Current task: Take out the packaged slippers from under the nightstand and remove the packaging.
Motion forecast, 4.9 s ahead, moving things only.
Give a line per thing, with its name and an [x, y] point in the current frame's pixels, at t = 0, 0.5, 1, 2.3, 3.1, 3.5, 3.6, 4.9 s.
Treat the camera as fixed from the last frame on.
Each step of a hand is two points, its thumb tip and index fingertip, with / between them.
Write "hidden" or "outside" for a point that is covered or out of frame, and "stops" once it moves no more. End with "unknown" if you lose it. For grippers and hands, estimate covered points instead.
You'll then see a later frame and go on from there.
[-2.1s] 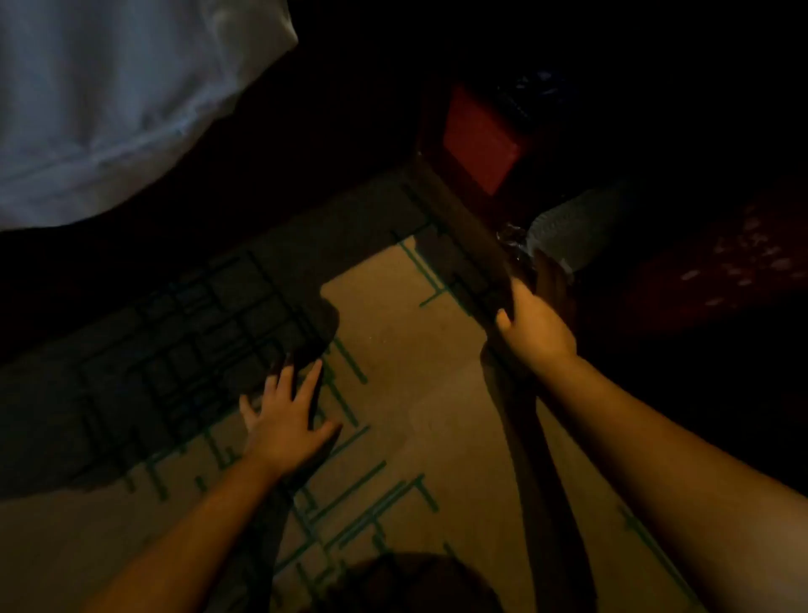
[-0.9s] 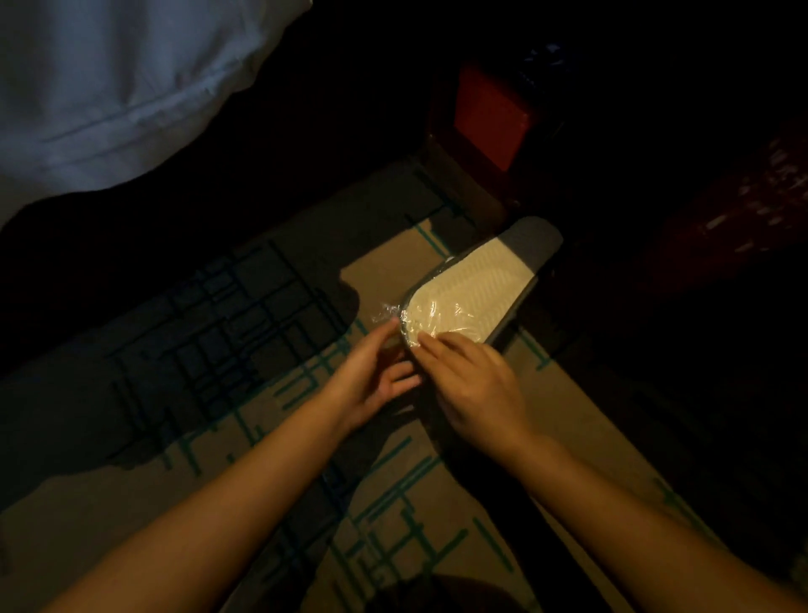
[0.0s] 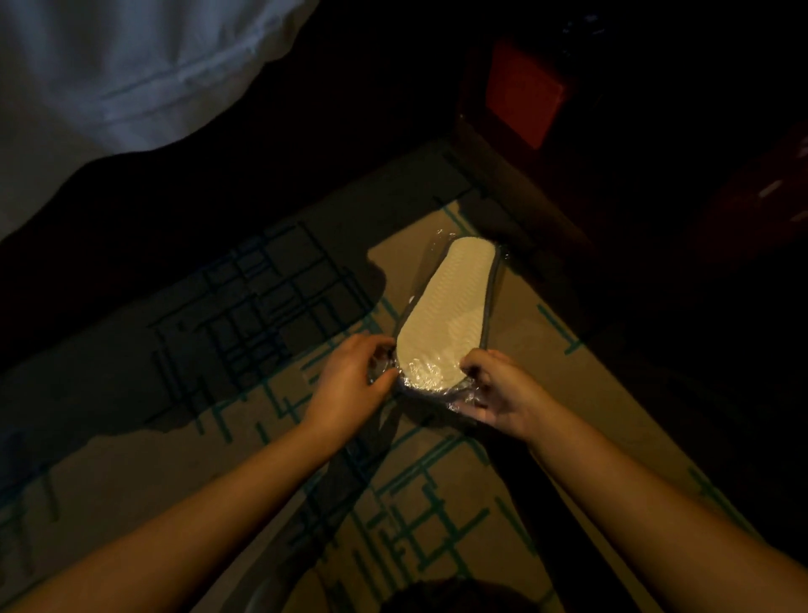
white slipper with grey trim: [447, 316] [439, 322] [462, 293] [424, 314] [474, 346] [478, 300] [464, 302] [481, 365]
clear plastic wrapper: [446, 320] [438, 325] [459, 300] [423, 312] [462, 325] [466, 283] [451, 283] [422, 280]
left hand: [393, 366]/[395, 341] [393, 372]/[397, 371] [374, 415]/[391, 386] [412, 344]/[419, 344] [432, 333]/[437, 342] [432, 298]/[437, 305] [425, 304]/[428, 306] [430, 333]/[430, 341]
right hand: [452, 363]/[459, 358] [454, 359]/[465, 355] [468, 337]/[472, 333] [441, 376]/[452, 364] [495, 400]/[516, 387] [501, 377]/[493, 371] [510, 367]/[504, 363] [510, 432]/[513, 413]

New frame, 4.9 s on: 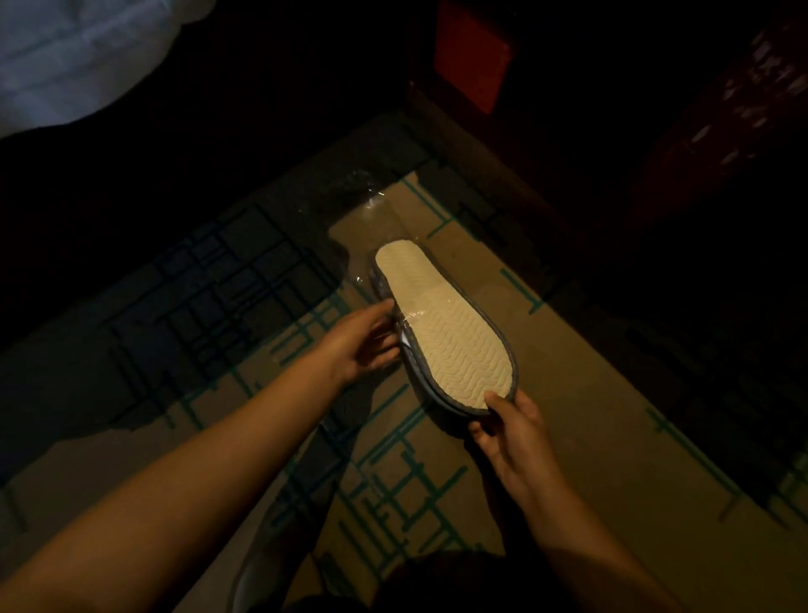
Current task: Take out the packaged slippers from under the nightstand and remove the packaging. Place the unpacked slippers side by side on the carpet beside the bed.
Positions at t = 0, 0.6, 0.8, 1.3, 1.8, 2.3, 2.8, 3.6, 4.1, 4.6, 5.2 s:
white slipper with grey trim: [446, 329] [459, 383] [454, 377] [387, 339] [363, 318] [377, 324] [413, 279] [368, 343] [335, 326] [361, 303] [359, 303]
white slipper with grey trim: [419, 364] [424, 404] [415, 399] [379, 362] [342, 323] [348, 332] [326, 328] [298, 311] [251, 369] [284, 350] [288, 342]
clear plastic wrapper: [385, 253] [416, 233] [446, 227] stops
left hand: [396, 304]/[396, 312] [395, 227]/[392, 222] [440, 260]/[441, 278] [362, 361]/[360, 354] [393, 360]/[356, 340] [348, 388]/[358, 371] [317, 387]/[318, 375] [281, 365]/[276, 352] [262, 439]/[236, 372] [322, 423]/[299, 363] [330, 431]/[333, 381]
right hand: [479, 392]/[481, 373] [483, 469]/[492, 443] [474, 450]/[486, 423] [410, 409]/[424, 376] [381, 406]/[388, 384] [359, 398]/[379, 362] [459, 347]/[454, 322] [387, 354]/[383, 338] [357, 406]/[338, 356] [374, 383]/[357, 337] [383, 390]/[359, 350]

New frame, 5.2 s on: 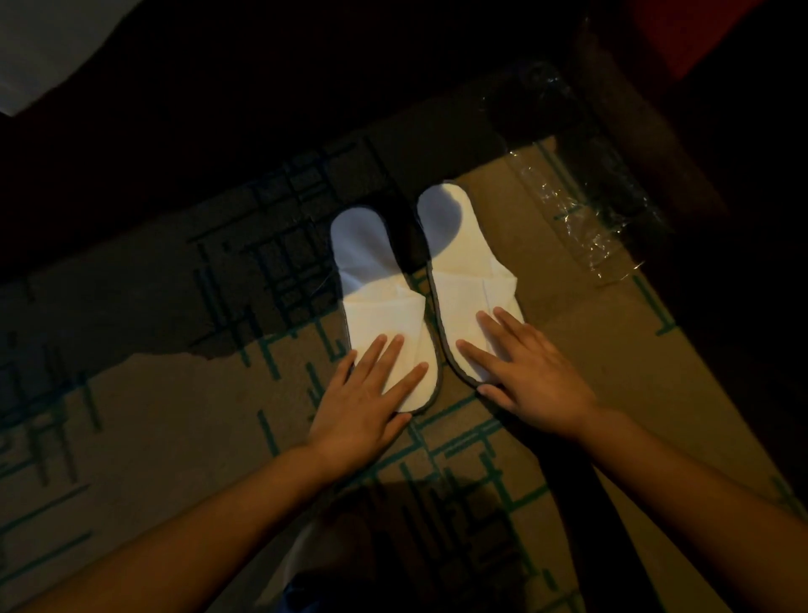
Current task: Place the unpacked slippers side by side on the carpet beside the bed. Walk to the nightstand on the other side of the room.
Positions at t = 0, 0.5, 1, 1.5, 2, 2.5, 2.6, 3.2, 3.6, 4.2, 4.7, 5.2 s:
white slipper with grey trim: [467, 281] [453, 230] [451, 209] [449, 205] [450, 204] [450, 204] [450, 204] [450, 204] [450, 204] [450, 204] hidden hidden
white slipper with grey trim: [383, 306] [379, 266] [377, 245] [375, 241] [373, 243] [373, 243] [373, 243] [373, 243] [373, 243] [373, 243] hidden hidden
left hand: [410, 412]/[421, 359] [418, 361]/[425, 309] [416, 337]/[420, 286] [413, 338]/[416, 284] [419, 465]/[397, 421] unknown
right hand: [475, 383]/[457, 333] [476, 325]/[451, 278] [472, 299]/[448, 254] [472, 296]/[451, 255] [548, 471]/[527, 415] unknown

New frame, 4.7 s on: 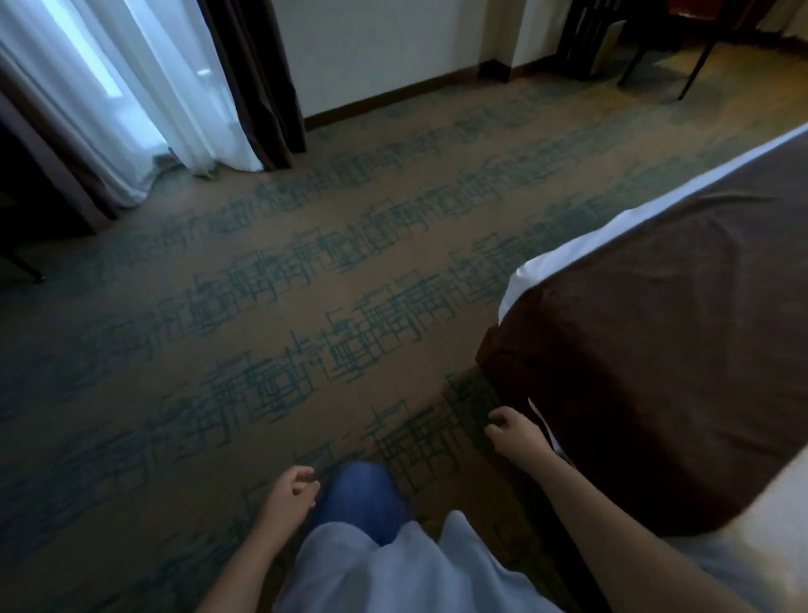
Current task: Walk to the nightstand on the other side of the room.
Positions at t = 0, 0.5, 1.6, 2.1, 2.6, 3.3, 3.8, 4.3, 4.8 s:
left hand: [311, 489]/[310, 480] [330, 282]/[331, 283] [495, 108]/[493, 114] [620, 50]/[619, 55] [649, 47]/[647, 52] outside outside/[801, 5] outside outside
right hand: [485, 427]/[488, 414] [448, 309]/[451, 308] [592, 123]/[593, 129] [667, 113]/[668, 122] [752, 53]/[751, 59] [781, 45]/[777, 54] outside outside outside

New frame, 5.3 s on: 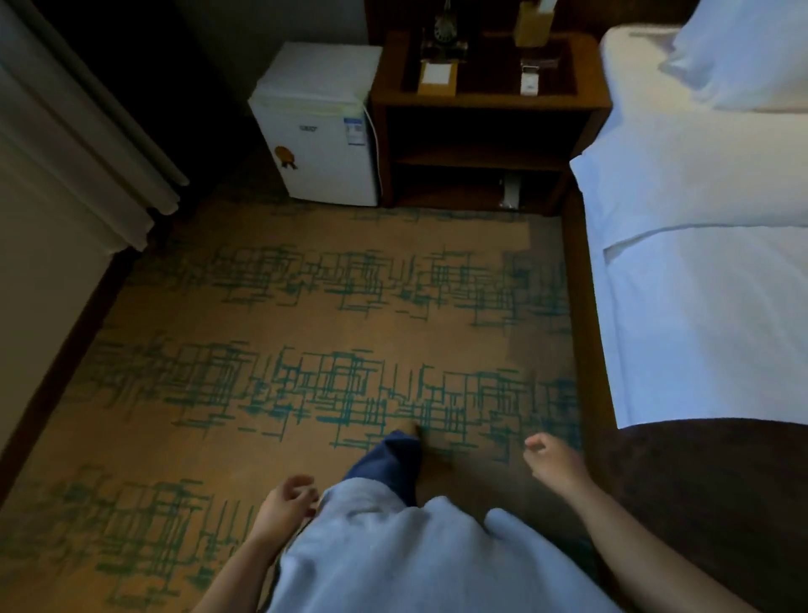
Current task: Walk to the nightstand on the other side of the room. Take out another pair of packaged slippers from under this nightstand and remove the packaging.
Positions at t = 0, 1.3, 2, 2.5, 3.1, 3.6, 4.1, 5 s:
stacked pair of white slippers: [511, 191] [511, 191] [511, 191] [511, 191] [511, 191] [509, 191] [515, 216] [495, 240]
clear plastic wrapper: [510, 195] [510, 195] [510, 195] [510, 195] [510, 195] [509, 192] [515, 219] [495, 242]
left hand: [309, 497]/[311, 491] [469, 174]/[467, 178] [484, 186]/[485, 187] [481, 217]/[477, 208] [483, 234]/[477, 218] [483, 234]/[477, 217] [481, 238]/[474, 226] [494, 266]/[500, 257]
right hand: [523, 450]/[521, 445] [579, 145]/[576, 150] [532, 200]/[531, 200] [517, 219]/[520, 211] [508, 222]/[509, 202] [507, 220]/[500, 204] [505, 253]/[504, 243] [509, 267]/[507, 259]

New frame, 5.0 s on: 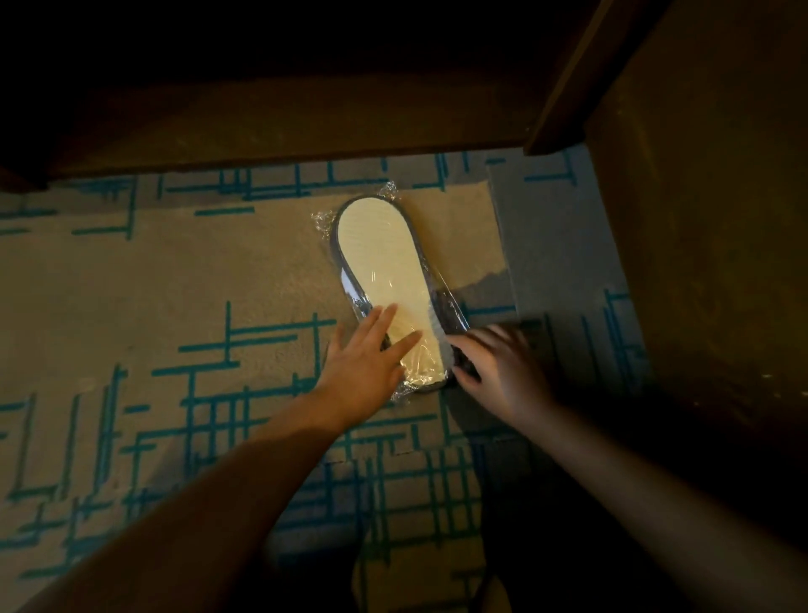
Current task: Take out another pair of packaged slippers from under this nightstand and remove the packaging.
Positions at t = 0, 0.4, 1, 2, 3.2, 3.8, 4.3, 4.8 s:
stacked pair of white slippers: [389, 286] [391, 290] [370, 317] [342, 348] [457, 333] [476, 324] [448, 340] [415, 361]
clear plastic wrapper: [390, 289] [395, 294] [372, 319] [335, 347] [272, 349] [259, 307] [243, 267] [272, 253]
left hand: [404, 367]/[421, 324] [395, 367]/[417, 325] [419, 391]/[407, 335] [391, 381]/[376, 321] [334, 379]/[311, 298] [356, 368]/[339, 319] [311, 324]/[306, 271] [393, 411]/[407, 337]
right hand: [454, 364]/[444, 332] [476, 396]/[467, 391] [457, 401]/[448, 402] [440, 360]/[430, 353] [559, 337]/[552, 314] [571, 345]/[565, 323] [551, 350]/[543, 326] [514, 360]/[508, 340]

